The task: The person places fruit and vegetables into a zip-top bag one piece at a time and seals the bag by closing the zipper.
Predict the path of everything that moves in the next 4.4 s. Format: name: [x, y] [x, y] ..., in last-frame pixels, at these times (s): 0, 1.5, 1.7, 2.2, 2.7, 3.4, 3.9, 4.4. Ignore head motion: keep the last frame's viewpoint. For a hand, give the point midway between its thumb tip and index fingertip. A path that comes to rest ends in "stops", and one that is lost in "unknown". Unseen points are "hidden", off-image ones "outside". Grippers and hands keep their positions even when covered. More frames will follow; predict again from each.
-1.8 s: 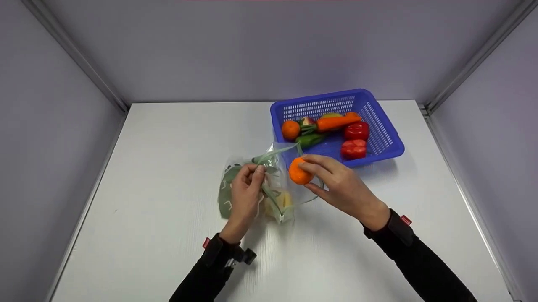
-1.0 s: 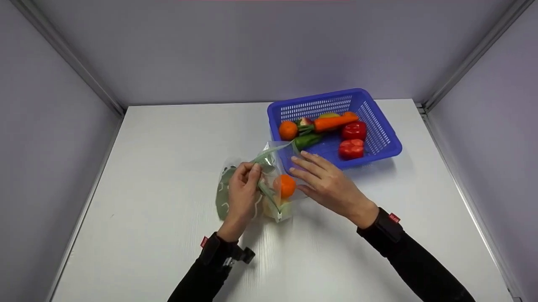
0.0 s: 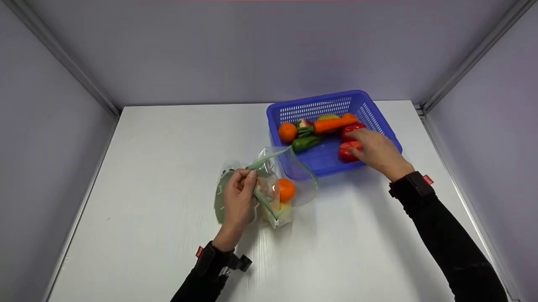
small lobed red pepper: [350, 152] [349, 148] [350, 144] [352, 145] [337, 164] [295, 183] [295, 184] [291, 183]
right hand: [346, 144] [344, 149] [344, 143] [345, 143] [333, 161] [291, 184] [297, 180] [306, 169]

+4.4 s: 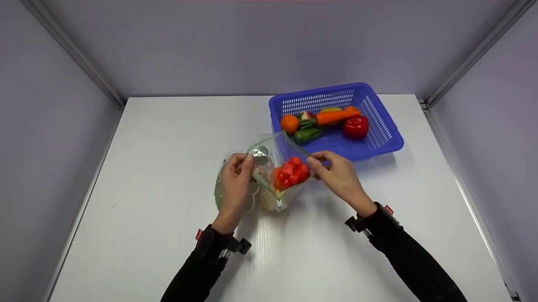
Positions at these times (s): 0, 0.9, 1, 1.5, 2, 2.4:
clear zip-top bag with green print: [265, 174] [253, 152] [257, 159] [264, 166] [265, 165] [263, 161]
orange: [277, 178] [266, 159] [272, 164] [273, 181] stops
small lobed red pepper: [292, 173] [239, 162] [243, 167] [249, 167] stops
left hand: [252, 158] [219, 126] [228, 135] [238, 145] stops
right hand: [307, 159] [285, 127] [286, 134] [322, 148] [328, 162] [328, 163]

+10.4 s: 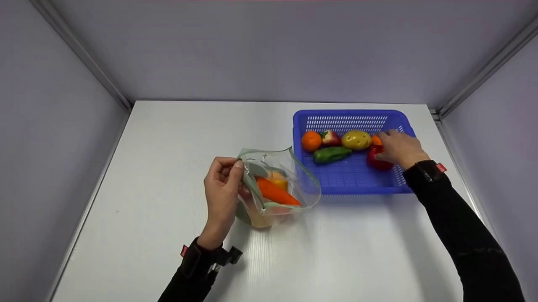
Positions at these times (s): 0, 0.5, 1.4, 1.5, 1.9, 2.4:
large dark red bell pepper: [380, 158] [379, 156] [383, 148] [384, 147] [379, 147] [359, 149]
right hand: [375, 146] [374, 153] [383, 148] [384, 147] [377, 146] [361, 149]

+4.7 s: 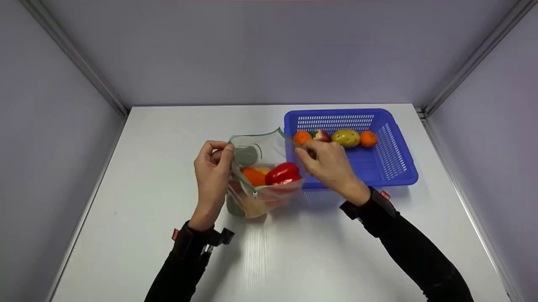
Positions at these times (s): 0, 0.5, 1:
clear zip-top bag with green print: [265, 173] [256, 166] [268, 176]
carrot with green top: [257, 178] [251, 176] [267, 195]
large dark red bell pepper: [283, 176] [271, 158] [278, 174]
left hand: [231, 146] [217, 143] [233, 148]
right hand: [301, 154] [287, 131] [308, 146]

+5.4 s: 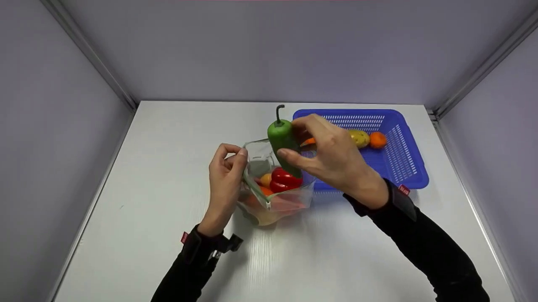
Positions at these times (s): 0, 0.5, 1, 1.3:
green chili pepper: [285, 147] [278, 160] [272, 173] [279, 188]
right hand: [284, 141] [272, 158] [271, 177] [277, 168]

